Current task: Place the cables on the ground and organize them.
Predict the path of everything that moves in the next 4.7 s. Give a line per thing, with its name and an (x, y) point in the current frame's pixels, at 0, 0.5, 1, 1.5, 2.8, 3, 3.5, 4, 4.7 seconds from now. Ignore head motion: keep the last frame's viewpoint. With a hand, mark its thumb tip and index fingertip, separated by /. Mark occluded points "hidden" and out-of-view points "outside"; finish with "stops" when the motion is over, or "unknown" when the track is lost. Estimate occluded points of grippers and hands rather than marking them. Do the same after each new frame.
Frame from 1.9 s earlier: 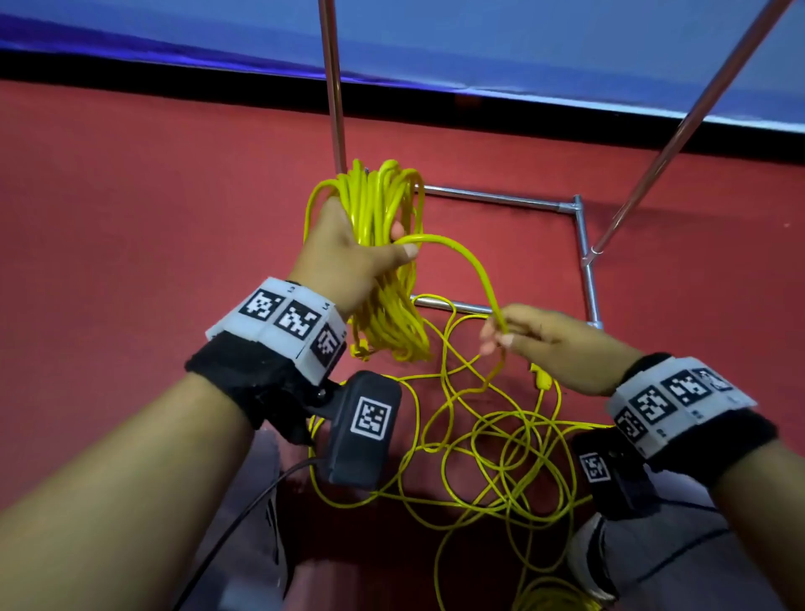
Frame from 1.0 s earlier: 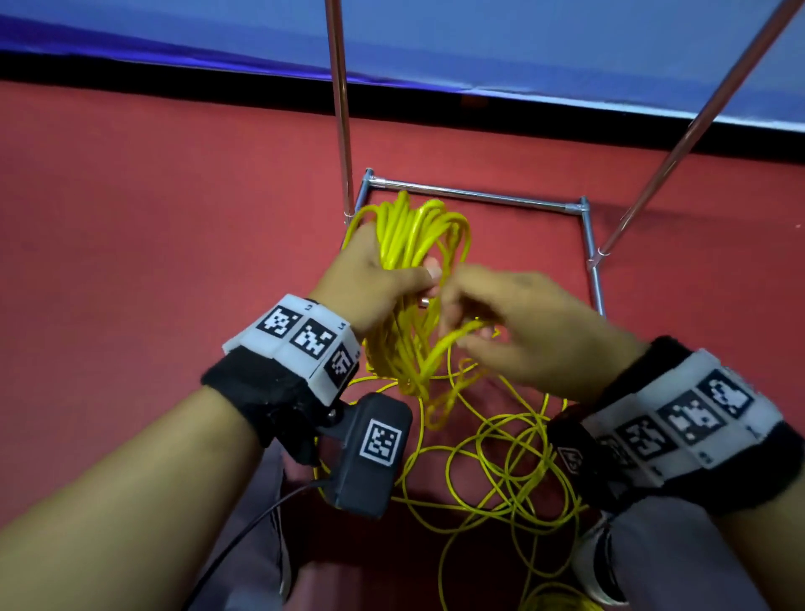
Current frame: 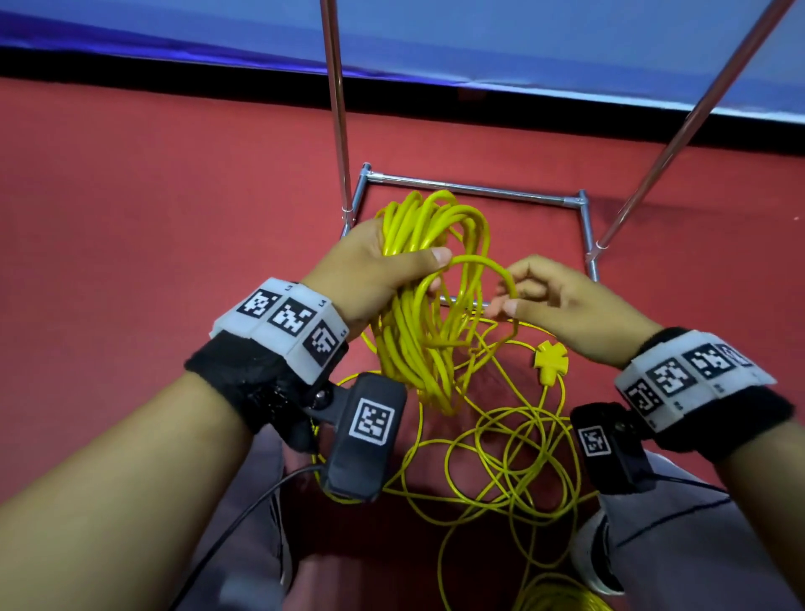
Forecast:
long yellow cable: (425, 292) (415, 296) (436, 316) (425, 290) (413, 312) (419, 320) (414, 320) (412, 307) (414, 295)
left hand: (445, 256)/(440, 258) (434, 254)/(430, 252) (486, 297)/(468, 285) (445, 242)/(435, 249) (443, 282)/(430, 273) (449, 299)/(434, 284) (447, 291)/(429, 276) (427, 298)/(428, 279) (438, 236)/(417, 256)
right hand: (496, 307)/(501, 292) (482, 326)/(472, 319) (463, 264)/(501, 241) (474, 338)/(467, 337) (523, 262)/(515, 268) (545, 227)/(533, 242) (602, 211)/(588, 226) (497, 287)/(489, 294) (511, 303)/(534, 294)

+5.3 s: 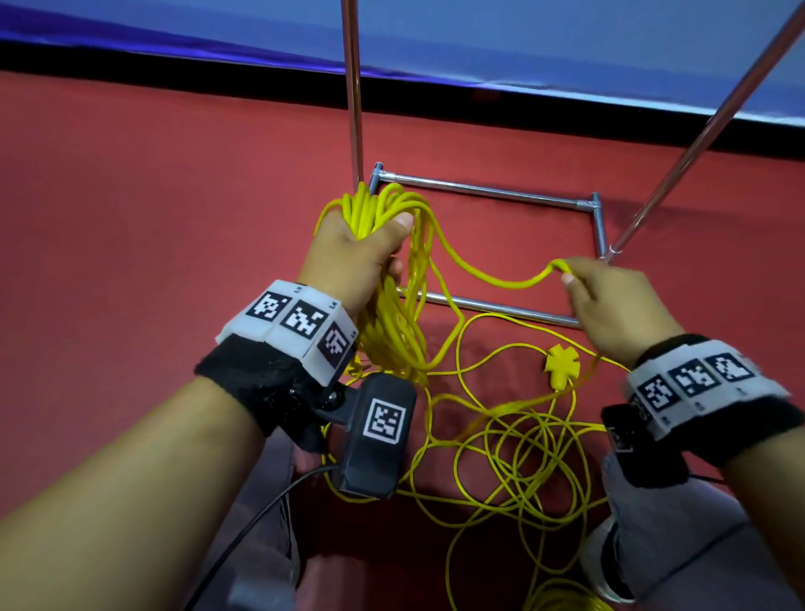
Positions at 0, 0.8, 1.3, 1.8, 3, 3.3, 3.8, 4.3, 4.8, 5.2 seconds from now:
long yellow cable: (396, 280) (423, 296) (450, 327) (414, 311) (417, 322) (434, 329) (422, 304) (428, 317) (422, 320) (437, 325)
left hand: (414, 213)/(406, 229) (448, 240)/(437, 242) (502, 291)/(469, 287) (464, 281)/(430, 267) (460, 295)/(439, 268) (468, 294)/(451, 285) (442, 274)/(427, 264) (469, 285)/(444, 268) (472, 286)/(443, 279) (474, 276)/(473, 281)
right hand: (564, 276)/(551, 278) (518, 290)/(514, 303) (483, 290)/(489, 289) (535, 301)/(522, 294) (535, 268)/(519, 268) (525, 282)/(494, 250) (521, 313)/(508, 315) (484, 292)/(481, 256) (507, 261)/(496, 259) (496, 266)/(480, 271)

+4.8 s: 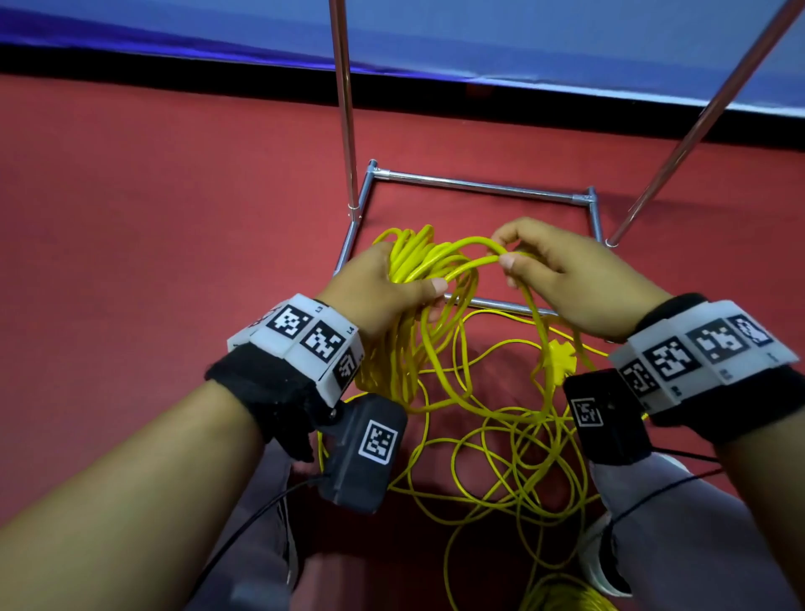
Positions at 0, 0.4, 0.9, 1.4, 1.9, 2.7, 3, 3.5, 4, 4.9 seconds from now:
long yellow cable: (413, 317) (428, 322) (420, 319) (430, 324) (436, 321) (427, 323) (429, 316) (436, 332) (423, 313) (406, 306)
left hand: (462, 282)/(434, 276) (463, 272)/(463, 277) (451, 267)/(443, 292) (469, 277)/(451, 300) (474, 272)/(461, 297) (465, 267)/(451, 298) (473, 262)/(455, 282) (487, 327)/(459, 299) (464, 262)/(440, 277) (431, 250)/(414, 270)
right hand: (497, 257)/(486, 254) (486, 262)/(469, 267) (522, 281)/(505, 278) (504, 277)/(498, 275) (500, 274)/(502, 275) (504, 282)/(497, 282) (512, 285)/(540, 304) (485, 297)/(495, 293) (508, 276)/(561, 250) (516, 298)/(545, 310)

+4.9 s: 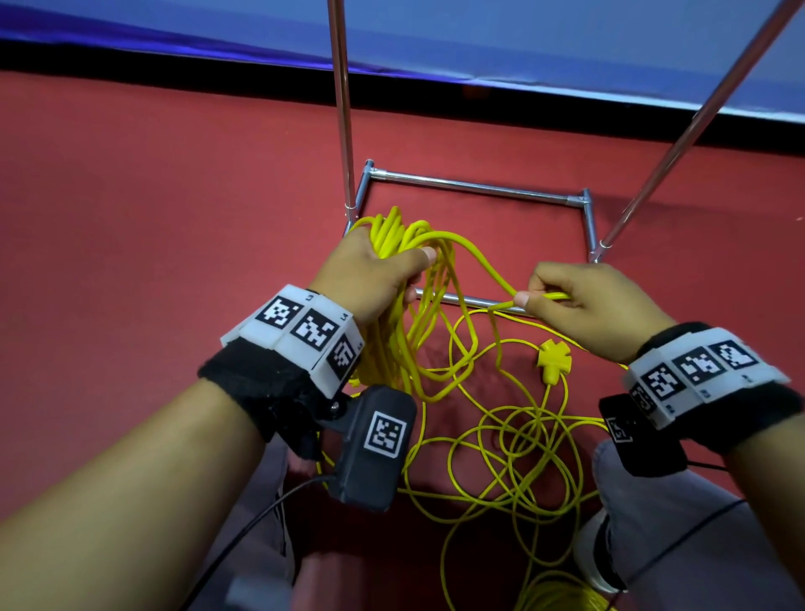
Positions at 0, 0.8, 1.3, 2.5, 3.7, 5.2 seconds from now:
long yellow cable: (405, 305) (424, 307) (388, 305) (413, 305) (423, 318) (428, 319)
left hand: (430, 249)/(414, 269) (443, 248)/(428, 274) (394, 241)/(390, 264) (452, 266)/(439, 284) (455, 280)/(457, 295) (467, 287)/(458, 306)
right hand: (513, 297)/(542, 309) (580, 273)/(582, 221) (577, 307)/(544, 273) (569, 281)/(551, 247) (494, 311)/(496, 292) (501, 267)/(523, 251)

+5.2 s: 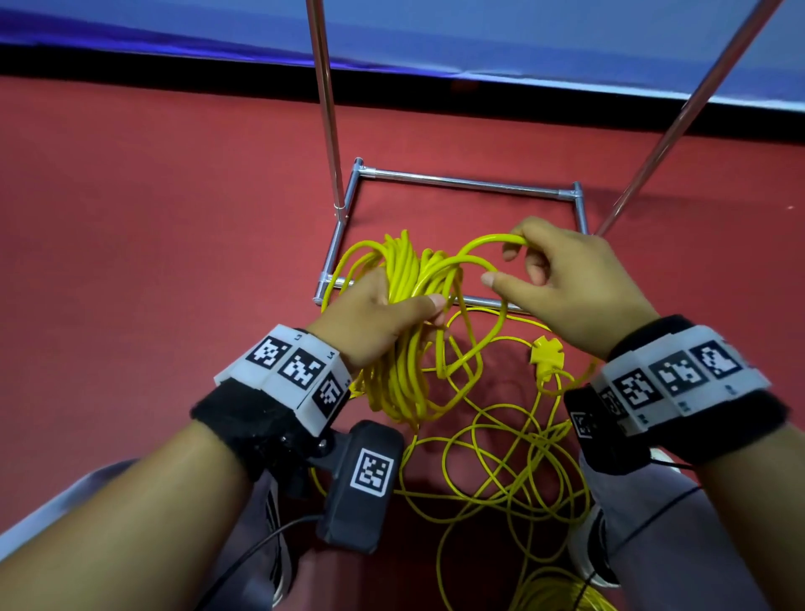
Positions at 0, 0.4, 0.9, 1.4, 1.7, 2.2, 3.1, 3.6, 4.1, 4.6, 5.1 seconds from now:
long yellow cable: (410, 328) (410, 322) (413, 309) (419, 310) (401, 306) (419, 324) (420, 323) (414, 321) (425, 340) (424, 329) (424, 328)
left hand: (449, 295)/(441, 314) (462, 295)/(435, 302) (460, 289)/(438, 268) (438, 279)/(439, 278) (428, 286)/(436, 270) (445, 297)/(455, 294) (454, 302)/(454, 291) (442, 295)/(442, 298) (481, 334)/(460, 312) (465, 314)/(444, 303) (454, 257)/(446, 297)
right hand: (483, 273)/(506, 256) (514, 280)/(537, 294) (492, 289)/(526, 312) (505, 312)/(513, 316) (540, 276)/(511, 259) (524, 287)/(511, 277) (509, 263)/(503, 275) (489, 283)/(513, 306) (473, 278)/(467, 260) (487, 290)/(462, 276) (489, 284)/(481, 283)

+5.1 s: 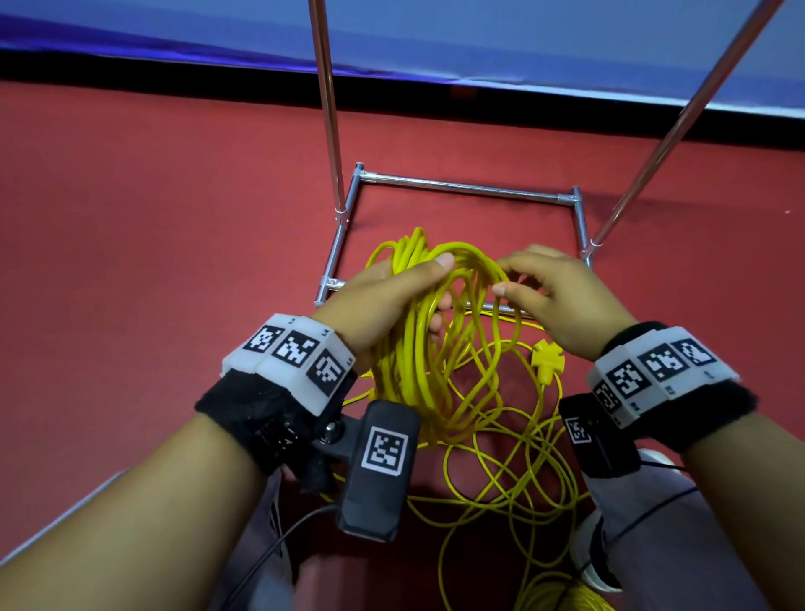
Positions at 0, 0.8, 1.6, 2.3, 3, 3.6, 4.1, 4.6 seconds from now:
long yellow cable: (428, 330) (417, 316) (433, 340) (416, 307) (410, 292) (396, 275) (432, 308) (370, 272)
left hand: (458, 260)/(450, 299) (445, 262)/(444, 274) (480, 303)/(465, 324) (444, 250)/(437, 275) (413, 213)/(414, 240) (445, 251)/(424, 241) (481, 318)/(457, 275) (422, 255)/(394, 240)
right hand: (492, 287)/(484, 286) (492, 293)/(487, 264) (482, 288)/(485, 271) (497, 314)/(496, 319) (507, 332)/(503, 330) (510, 305)/(499, 306) (482, 314)/(510, 281) (519, 355)/(516, 348)

